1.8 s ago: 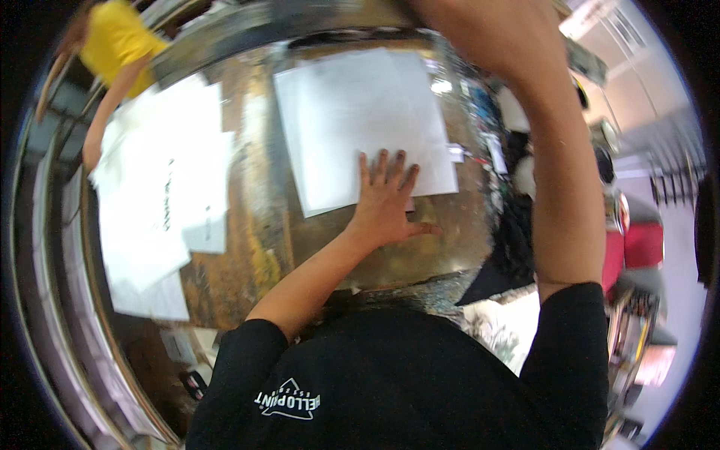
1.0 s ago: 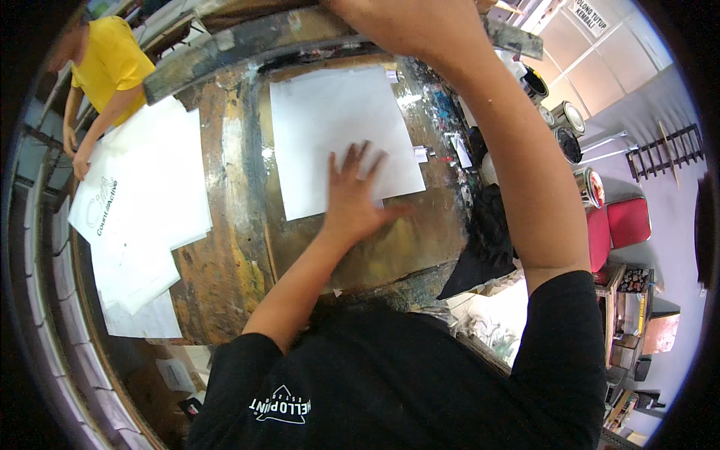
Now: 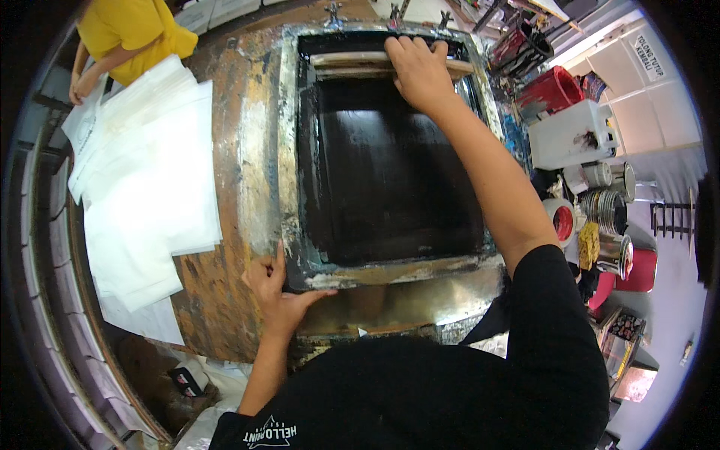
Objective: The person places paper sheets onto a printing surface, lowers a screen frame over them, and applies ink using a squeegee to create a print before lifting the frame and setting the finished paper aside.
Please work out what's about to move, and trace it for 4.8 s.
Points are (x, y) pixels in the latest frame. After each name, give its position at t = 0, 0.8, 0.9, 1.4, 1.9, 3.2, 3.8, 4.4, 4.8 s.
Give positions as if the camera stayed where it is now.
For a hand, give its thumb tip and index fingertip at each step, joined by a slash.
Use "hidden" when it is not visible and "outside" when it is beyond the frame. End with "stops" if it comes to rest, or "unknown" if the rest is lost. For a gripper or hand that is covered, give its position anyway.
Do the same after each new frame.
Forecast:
ink-stained screen printing frame: (388, 160) (388, 160) (408, 155) (374, 51) outside (393, 59) (410, 58) (425, 67) (422, 72)
wooden squeegee: (389, 64) (411, 234) (417, 237) (442, 43) hidden (472, 32) (491, 34) (532, 22) (527, 31)
white paper sheet: (418, 191) (418, 191) (418, 191) (418, 191) (382, 152) (135, 218) (135, 218) (135, 218) hidden
left hand: (330, 293)/(278, 242) (323, 276)/(280, 238) (327, 276)/(276, 232) (261, 88)/(253, 75) (315, 68)/(309, 61) (159, 275)/(147, 270) (204, 203)/(189, 179) (162, 108)/(159, 51) (156, 111)/(151, 85)
right hand: (401, 71)/(391, 48) (416, 237)/(414, 224) (406, 251)/(419, 229) outside/(554, 86) unknown

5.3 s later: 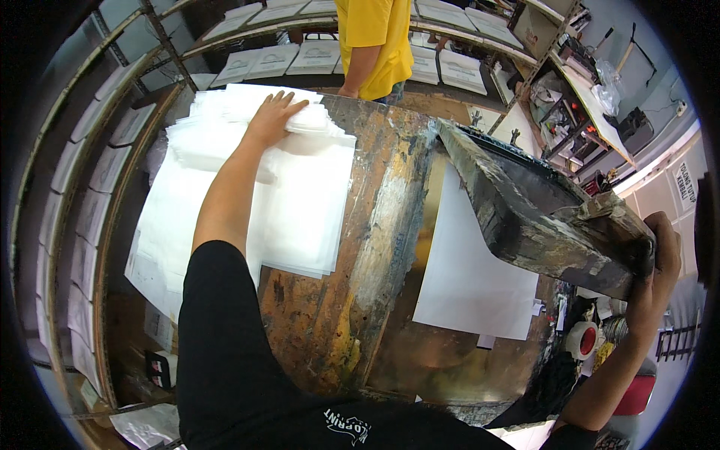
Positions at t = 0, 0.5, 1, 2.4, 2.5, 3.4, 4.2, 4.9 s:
wooden squeegee: (616, 217) (617, 218) (618, 218) (601, 222) (599, 225) (602, 213) (605, 220) (603, 224)
stack of white sheets: (281, 186) (283, 183) (286, 181) (282, 181) (280, 178) (152, 61) (270, 206) (293, 212)
right hand: (640, 256)/(650, 238) (643, 256)/(652, 237) (651, 253)/(654, 237) (637, 255)/(646, 221) (630, 249)/(641, 229) (611, 232)/(626, 203) (622, 237)/(637, 221) (620, 237)/(634, 204)

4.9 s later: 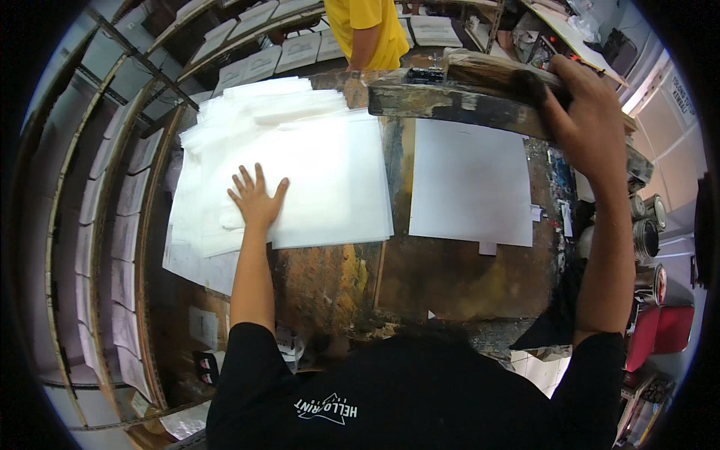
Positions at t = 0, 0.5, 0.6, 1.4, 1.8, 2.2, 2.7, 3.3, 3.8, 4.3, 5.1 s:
ink-stained screen printing frame: (478, 103) (486, 111) (483, 109) (490, 109) (500, 100) (494, 88) (494, 154) (473, 180) (473, 180) (473, 180) (488, 169)
wooden squeegee: (523, 81) (528, 90) (524, 90) (527, 87) (512, 74) (506, 60) (513, 151) (480, 106) (483, 228) (479, 174) (506, 221)
stack of white sheets: (298, 174) (328, 148) stops
white paper sheet: hidden hidden (353, 175) (390, 178) (477, 180) (477, 178) (493, 228) stops
left hand: (288, 182)/(254, 165) (328, 176)/(308, 147) (376, 220)/(376, 194) (435, 258)/(420, 203) (509, 275)/(507, 215) (516, 287)/(517, 225) (409, 203)/(377, 155) (417, 280)/(378, 223) (416, 276)/(381, 225) (414, 280)/(380, 229) (421, 257)/(378, 207)
right hand: (540, 83)/(552, 57) (526, 89)/(542, 56) (520, 82)/(542, 82) (522, 64)/(552, 88) (524, 64)/(552, 97) (531, 46)/(564, 101) (511, 167)/(524, 133) (489, 117)/(484, 95) (496, 242)/(492, 215) (488, 184)/(484, 165) (511, 227)/(509, 206)

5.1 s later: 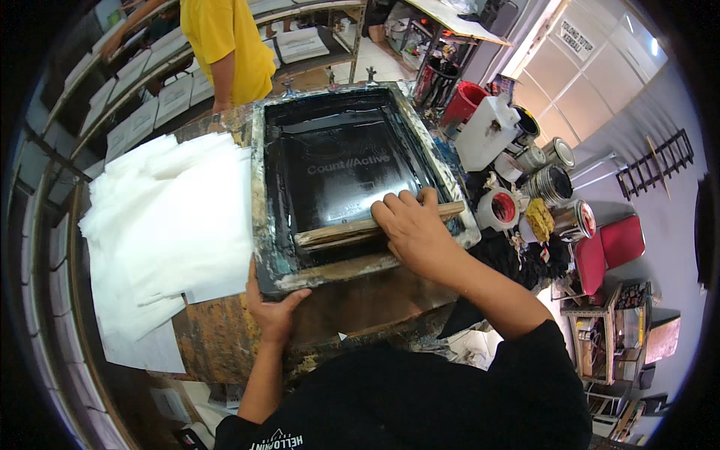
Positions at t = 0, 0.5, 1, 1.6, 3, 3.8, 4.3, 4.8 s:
ink-stained screen printing frame: (351, 178) (311, 93) (313, 104) (316, 117) (328, 109) (345, 191) stops
wooden squeegee: (380, 226) (332, 59) (340, 64) (351, 71) (316, 73) (332, 107) (335, 130) (355, 204)
white paper sheet: (359, 243) (359, 243) (347, 182) (174, 236) (137, 130) hidden hidden hidden
left hand: (308, 287)/(254, 252) (276, 146)/(273, 139) (288, 128)/(280, 133) (132, 281)/(122, 292) (389, 244)/(359, 198) (314, 310)/(262, 269) (313, 307)/(267, 268) (309, 300)/(268, 266)
right hand: (388, 230)/(378, 211) (337, 29)/(383, 53) unknown

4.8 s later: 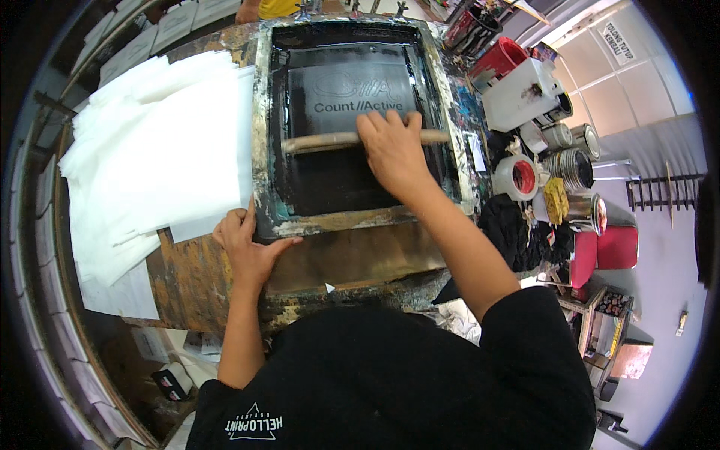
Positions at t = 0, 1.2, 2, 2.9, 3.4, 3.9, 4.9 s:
ink-stained screen printing frame: (354, 124) outside (323, 29) (322, 4) outside (358, 109) (354, 126)
wooden squeegee: (364, 139) hidden outside outside (365, 86) (373, 136) (353, 46)
white paper sheet: hidden (356, 124) (185, 164) (104, 108) (104, 108) (104, 108) hidden
left hand: (297, 243)/(255, 200) (295, 55)/(286, 53) (119, 215)/(124, 221) (427, 226)/(413, 159) (429, 230)/(426, 167) (293, 223)/(253, 181) (300, 251)/(249, 201)
right hand: (374, 141)/(365, 128) outside outside outside/(451, 3) outside (393, 152)/(385, 115) (365, 55)/(354, 36)

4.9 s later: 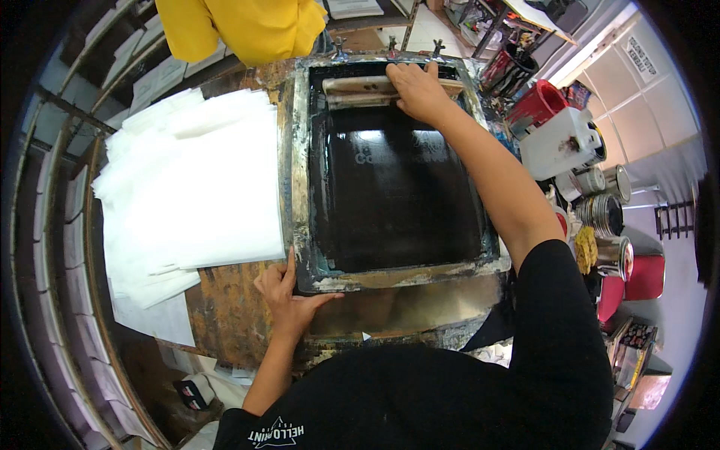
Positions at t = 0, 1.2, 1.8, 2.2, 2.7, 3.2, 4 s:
ink-stained screen printing frame: (394, 174) (394, 49) (391, 78) (391, 87) (384, 86) (359, 55) (399, 171)
wooden squeegee: (391, 90) outside (454, 44) (464, 60) (412, 52) (395, 20) (416, 160)
white paper sheet: hidden (399, 172) (216, 209) (161, 228) stops
left hand: (339, 298)/(290, 249) (336, 98)/(329, 93) (144, 229)/(148, 234) (290, 272)/(264, 223) (457, 275)/(444, 214) (465, 286)/(458, 224) (345, 288)/(290, 240)
right hand: (404, 100)/(393, 79) outside/(512, 23) (491, 48)/(509, 9) (478, 69)/(500, 31) (440, 24)/(508, 81) outside/(533, 85) (432, 173)/(428, 142)

